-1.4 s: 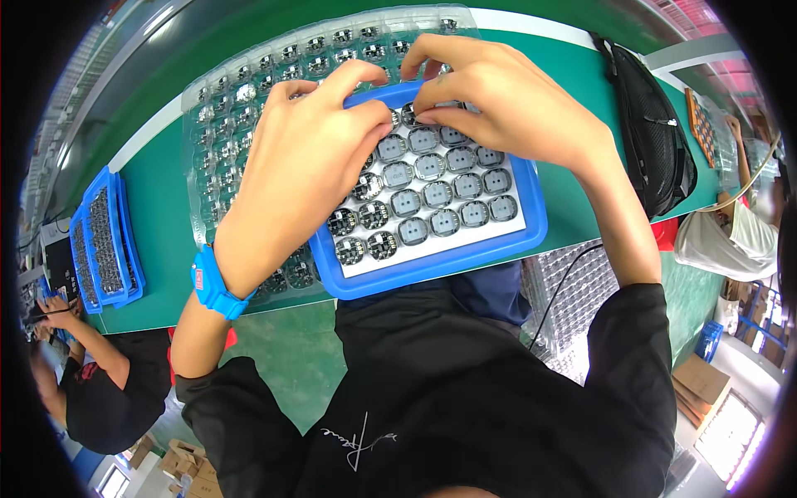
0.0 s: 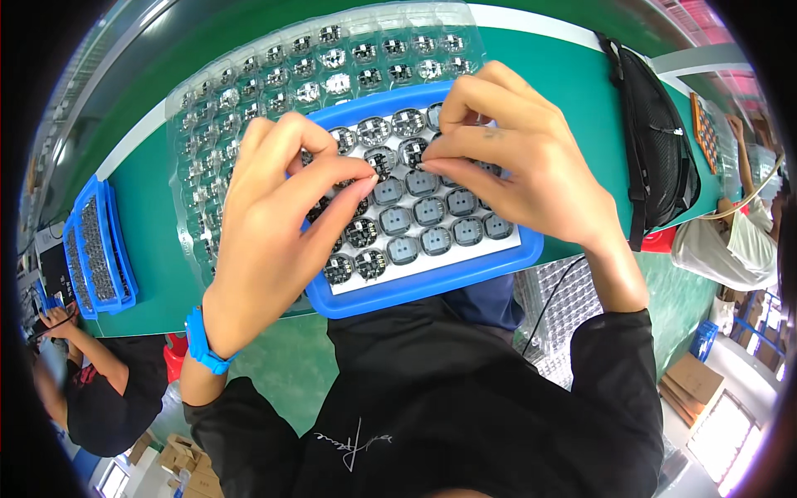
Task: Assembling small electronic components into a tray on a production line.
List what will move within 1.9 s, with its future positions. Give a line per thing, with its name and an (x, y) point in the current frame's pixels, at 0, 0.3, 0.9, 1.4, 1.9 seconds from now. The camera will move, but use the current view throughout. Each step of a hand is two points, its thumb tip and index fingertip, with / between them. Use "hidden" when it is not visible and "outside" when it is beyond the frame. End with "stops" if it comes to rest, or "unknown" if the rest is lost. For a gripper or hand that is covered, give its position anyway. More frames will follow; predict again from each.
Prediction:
small round circuit board: (369, 78) (369, 78) (369, 78) (362, 55) (364, 95)
small round circuit board: (400, 73) (400, 73) (400, 73) (396, 51) (428, 114)
left hand: (357, 189)/(356, 174) (362, 177)/(362, 165) (372, 175)/(367, 167) (367, 52)/(357, 42) (352, 106)/(339, 92)
right hand: (447, 169)/(441, 155) (437, 164)/(436, 150) (434, 164)/(434, 152) (408, 44)/(411, 33) (455, 120)/(444, 101)

